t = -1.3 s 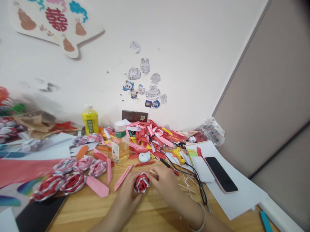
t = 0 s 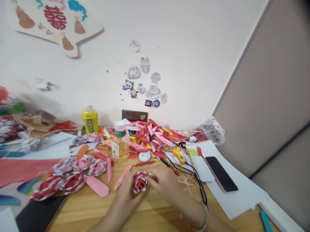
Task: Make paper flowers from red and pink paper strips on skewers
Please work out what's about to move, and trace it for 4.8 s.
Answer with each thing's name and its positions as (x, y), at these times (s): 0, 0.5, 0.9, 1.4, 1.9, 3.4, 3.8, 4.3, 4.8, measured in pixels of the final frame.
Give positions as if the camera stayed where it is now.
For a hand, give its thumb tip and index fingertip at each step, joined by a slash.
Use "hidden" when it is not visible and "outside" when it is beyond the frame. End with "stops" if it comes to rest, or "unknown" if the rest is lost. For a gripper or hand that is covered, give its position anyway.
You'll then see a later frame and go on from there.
red and white paper rose: (140, 182) (140, 183) (140, 183) (141, 185) (143, 185) (142, 183) (144, 187) stops
wooden skewer: (179, 182) (178, 183) (178, 184) (180, 184) (184, 185) (178, 179) (177, 173) (176, 170) (175, 169)
left hand: (143, 186)/(144, 172) (142, 187)/(144, 175) (142, 187)/(145, 174) (143, 188)/(147, 177) (144, 190)/(148, 177) (144, 189)/(146, 175) (144, 191)/(150, 176) (144, 194)/(151, 175) (144, 194)/(151, 176)
right hand: (147, 177)/(144, 177) (149, 177)/(148, 179) (149, 178)/(147, 179) (148, 178)/(149, 180) (149, 178)/(149, 179) (150, 178)/(150, 180) (148, 180)/(146, 179) (149, 180)/(148, 181) (149, 181)/(147, 181)

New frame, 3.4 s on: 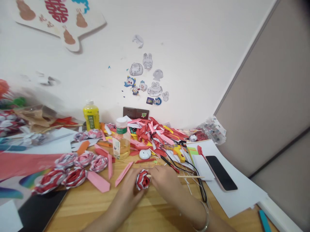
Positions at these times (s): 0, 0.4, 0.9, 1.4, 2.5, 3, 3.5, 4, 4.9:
red and white paper rose: (142, 180) (145, 183) (145, 184) (145, 185) (145, 183) (144, 186) stops
wooden skewer: (179, 177) (178, 170) (176, 168) (176, 167) (179, 165) (176, 168) (176, 166) stops
left hand: (144, 185)/(147, 171) (144, 187)/(151, 173) (144, 190)/(152, 172) (145, 190)/(152, 173) (146, 188)/(151, 172) (144, 193)/(151, 177) stops
right hand: (151, 174)/(150, 176) (149, 176)/(146, 175) (149, 177)/(149, 178) (150, 178)/(148, 178) (155, 179)/(145, 176) (152, 186)/(145, 185) (155, 185)/(148, 185) (155, 187)/(148, 188) (156, 183)/(149, 184)

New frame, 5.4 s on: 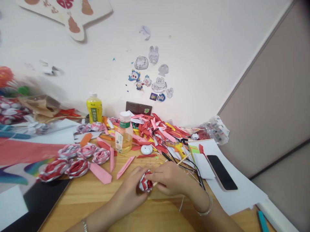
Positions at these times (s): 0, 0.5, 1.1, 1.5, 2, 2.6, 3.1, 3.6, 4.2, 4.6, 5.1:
red and white paper rose: (146, 182) (144, 177) (145, 177) (144, 177) (143, 174) (141, 170) stops
wooden skewer: (178, 164) (178, 163) (176, 166) (176, 166) (174, 171) (173, 175) (177, 166) stops
left hand: (146, 188)/(155, 175) (146, 185)/(151, 173) (145, 185)/(149, 175) (146, 184)/(148, 174) (143, 182)/(147, 173) (141, 177)/(143, 168) (142, 171)/(140, 161) (143, 170)/(140, 158) (143, 171)/(144, 165) (143, 172)/(144, 166) (145, 172)/(144, 166)
right hand: (156, 181)/(147, 181) (154, 183)/(145, 183) (152, 186)/(145, 184) (151, 186)/(144, 180) (147, 191)/(138, 182) (144, 191)/(136, 174) (152, 183)/(141, 175) (153, 177)/(141, 169) (153, 178)/(140, 170) stops

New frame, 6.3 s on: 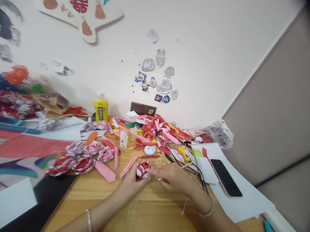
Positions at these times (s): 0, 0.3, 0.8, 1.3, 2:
wooden skewer: (182, 168) (182, 167) (181, 167) (183, 169) (175, 178)
left hand: (150, 175)/(147, 168) (150, 175)/(148, 168) (148, 175)/(144, 162) (148, 173)/(144, 163) (148, 174)/(143, 160)
right hand: (160, 178)/(146, 171) (159, 178)/(146, 170) (159, 177)/(149, 163) (159, 174)/(149, 161) (150, 174)/(142, 159)

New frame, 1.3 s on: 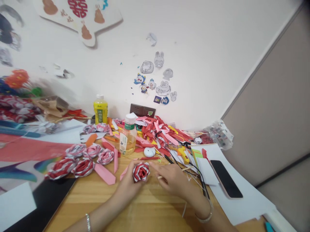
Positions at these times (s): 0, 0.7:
wooden skewer: (183, 170) (175, 179)
right hand: (158, 176)/(149, 163) (150, 176)/(142, 161)

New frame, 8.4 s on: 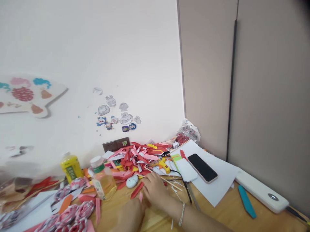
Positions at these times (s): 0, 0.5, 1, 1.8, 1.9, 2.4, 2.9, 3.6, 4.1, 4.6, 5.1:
folded pink paper strip: hidden (147, 182) (144, 187) (140, 188) (140, 186) (140, 196) (141, 188) (133, 198) (122, 201) (123, 200) (124, 199)
folded white paper strip: hidden hidden hidden hidden hidden hidden hidden hidden hidden (139, 168) (135, 187)
right hand: (145, 185)/(142, 183) (147, 180)/(144, 184) (145, 184)/(144, 187) (142, 186)/(143, 190) (141, 187)/(143, 192) (139, 194)/(141, 202) (139, 188)/(144, 195) (136, 201)/(141, 210) (139, 203)/(138, 210) (140, 173)/(140, 171) (141, 177)/(135, 183)

